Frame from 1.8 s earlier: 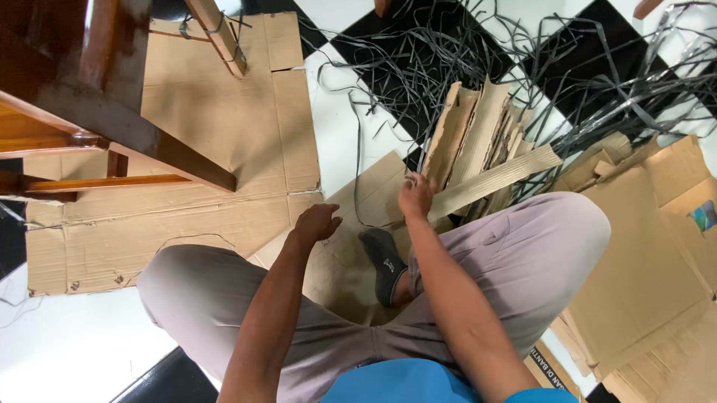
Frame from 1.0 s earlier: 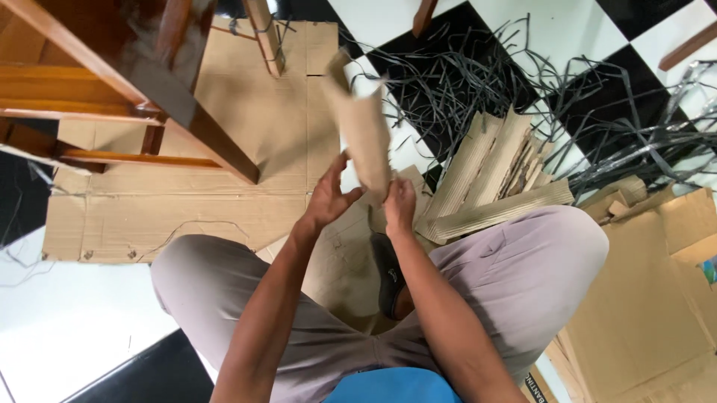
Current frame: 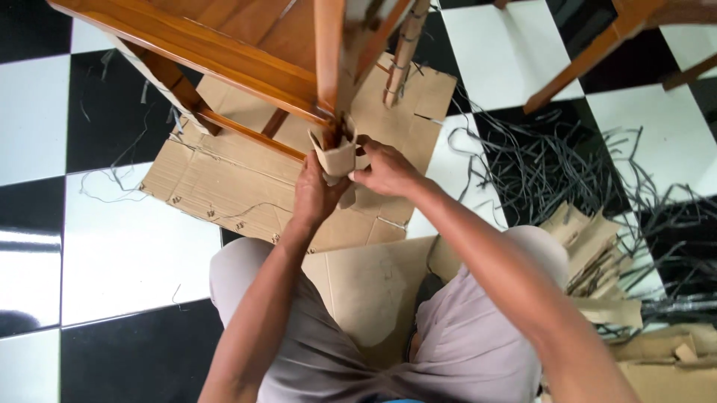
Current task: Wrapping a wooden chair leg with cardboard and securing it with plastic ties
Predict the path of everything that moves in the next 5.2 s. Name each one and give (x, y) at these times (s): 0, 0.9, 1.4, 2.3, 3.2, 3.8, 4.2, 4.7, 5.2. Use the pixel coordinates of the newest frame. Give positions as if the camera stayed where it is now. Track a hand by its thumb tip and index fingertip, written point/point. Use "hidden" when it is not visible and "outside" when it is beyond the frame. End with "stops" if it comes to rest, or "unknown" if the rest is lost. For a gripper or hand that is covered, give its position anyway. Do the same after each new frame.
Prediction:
folded cardboard piece: (338, 165) (333, 152) (333, 150) (334, 156) (345, 164) stops
small bunch of black plastic ties: hidden hidden hidden hidden hidden hidden (500, 191) (491, 185) (418, 213)
left hand: (349, 180)/(326, 157) (343, 179)/(319, 151) (344, 170)/(324, 146) (344, 165)/(320, 136) (391, 234)/(389, 215) (412, 247)/(414, 228) (405, 249)/(406, 231) (395, 241)/(397, 221) (385, 242)/(386, 223)
right hand: (358, 174)/(359, 144) (315, 152)/(347, 117) (317, 158)/(343, 119) (341, 167)/(356, 127) (433, 235)/(437, 227) (486, 220)/(517, 212) (514, 207)/(524, 179) (497, 198)/(499, 197) (425, 217)/(424, 212)

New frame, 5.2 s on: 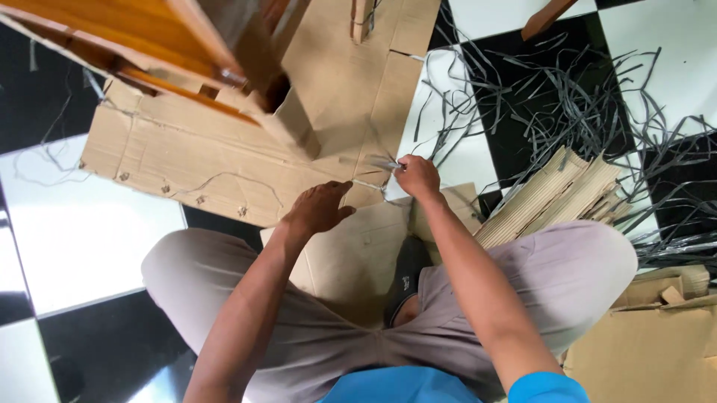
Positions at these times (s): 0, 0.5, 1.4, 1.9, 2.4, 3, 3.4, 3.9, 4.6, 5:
folded cardboard piece: (290, 123) (290, 123) (290, 123) (290, 123) (275, 110) (270, 110) (268, 104) (266, 101) (270, 108) (262, 110)
small bunch of black plastic ties: (391, 166) (343, 188) stops
black plastic tie: hidden hidden (323, 174) (326, 133) (301, 82) (280, 88) (245, 88) (238, 85) (250, 108) (266, 123)
left hand: (349, 208)/(351, 184) (331, 203)/(332, 183) (316, 167)/(325, 180) (323, 179)/(327, 171) (263, 123)/(233, 90) (261, 115)/(246, 83) (227, 77)/(237, 60) (221, 78)/(230, 77) (252, 103)/(248, 107) (259, 115)/(256, 119)
right hand: (398, 170)/(398, 164) (399, 146)/(403, 131) (332, 185)/(327, 179) (323, 131)/(323, 131) (309, 97)/(303, 83) (234, 116)/(260, 73) (243, 113)/(266, 71) (242, 111)/(275, 85) (270, 110)/(287, 85) (281, 124)/(276, 121)

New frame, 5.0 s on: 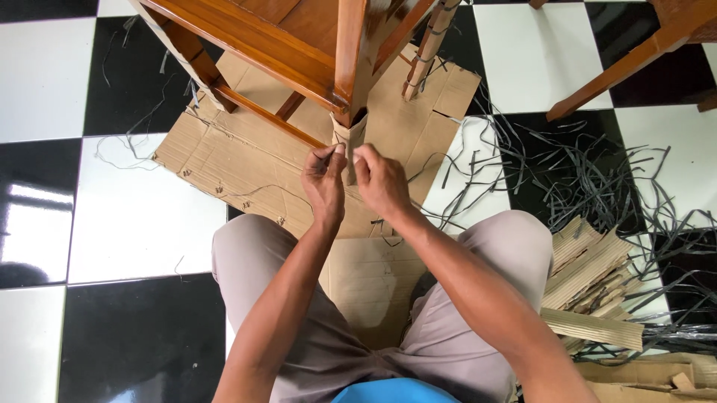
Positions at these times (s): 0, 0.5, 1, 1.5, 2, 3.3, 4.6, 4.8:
left hand: (343, 149)/(338, 151) (342, 156)/(340, 155) (347, 167)/(345, 165) (347, 177)/(349, 164) (332, 149)/(338, 153) (345, 151)/(350, 151) (334, 157)/(339, 166) (326, 150)/(332, 157)
right hand: (360, 158)/(354, 156) (344, 186)/(342, 188) (338, 155)/(338, 157) (351, 157)/(352, 160) (358, 161)/(358, 154) (352, 158)/(354, 158) (353, 160)/(348, 155) (346, 156)/(343, 152)

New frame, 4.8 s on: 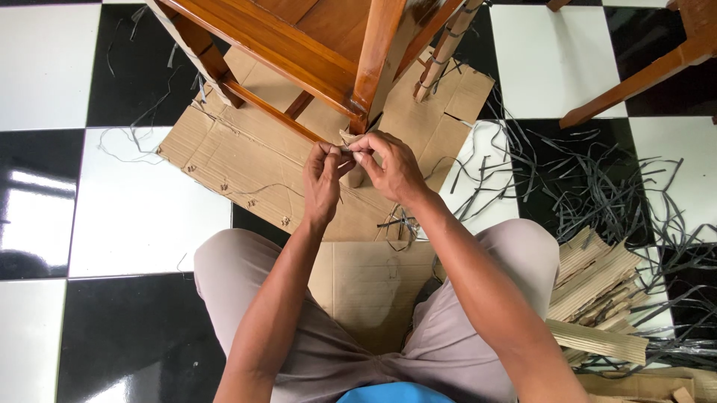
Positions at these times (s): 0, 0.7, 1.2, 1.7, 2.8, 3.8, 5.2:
black plastic tie: (348, 151) (354, 144) (363, 145) (361, 154) (352, 159) (358, 151) (354, 149)
left hand: (335, 147)/(340, 154) (325, 130)/(331, 134) (357, 160)/(363, 160) (344, 154)/(352, 159) (359, 156)/(363, 153) (355, 152)/(357, 148) (340, 135)/(339, 136)
right hand: (355, 154)/(352, 149) (373, 151)/(370, 148) (374, 143)/(372, 140) (369, 156)/(366, 152) (364, 157)/(361, 155) (365, 155)/(363, 152) (376, 171)/(373, 170)

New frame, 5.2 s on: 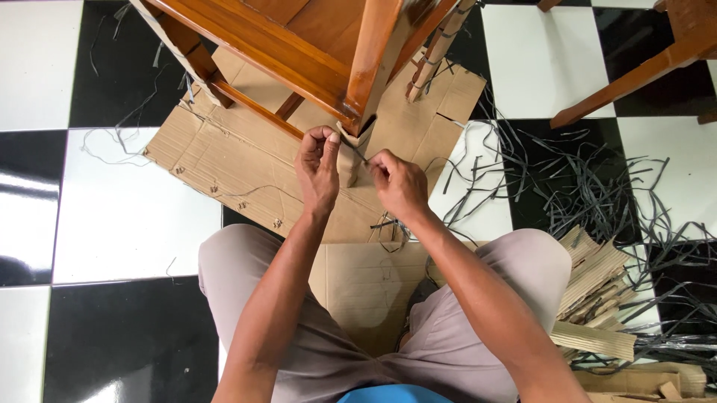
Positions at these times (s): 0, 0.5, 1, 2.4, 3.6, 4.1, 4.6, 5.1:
black plastic tie: hidden hidden (402, 187) (430, 128) (336, 137) (366, 156) (363, 179) (362, 179)
left hand: (337, 133)/(336, 133) (351, 146)/(344, 140) (378, 191)/(379, 181) (327, 150)/(329, 142) (326, 151)/(325, 153) (349, 166)/(349, 164) (359, 163)/(356, 167) (362, 170)/(360, 170)
right hand: (374, 169)/(371, 167) (375, 179)/(372, 178) (399, 214)/(403, 219) (429, 132)/(433, 134) (378, 141)/(371, 139) (374, 160)/(372, 155) (368, 185)/(364, 181) (370, 183)/(366, 178)

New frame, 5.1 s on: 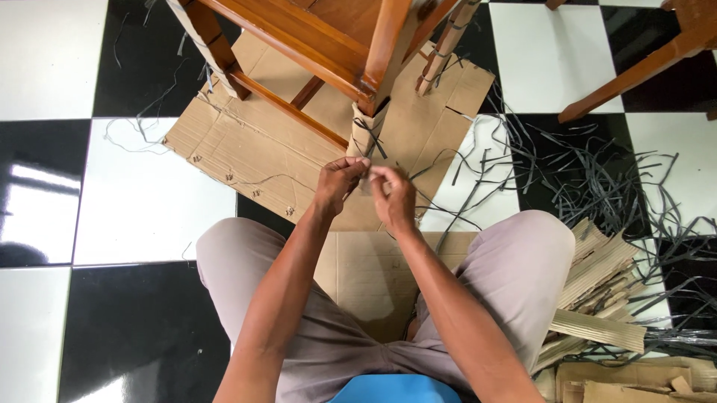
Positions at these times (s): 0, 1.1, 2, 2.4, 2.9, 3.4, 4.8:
black plastic tie: (366, 170) (359, 156) (357, 144) (359, 152) (362, 153) (359, 157) (367, 163)
left hand: (367, 161)/(364, 162) (356, 160)/(355, 162) (358, 157)/(363, 151) (356, 164)/(357, 160) (350, 161)/(347, 163) (346, 159)/(344, 163) (364, 172)/(366, 167)
right hand: (374, 174)/(370, 170) (363, 162)/(359, 158) (367, 157)/(364, 153) (369, 162)/(363, 156) (372, 151)/(376, 151) (375, 162)/(373, 160) (374, 158)/(371, 150)

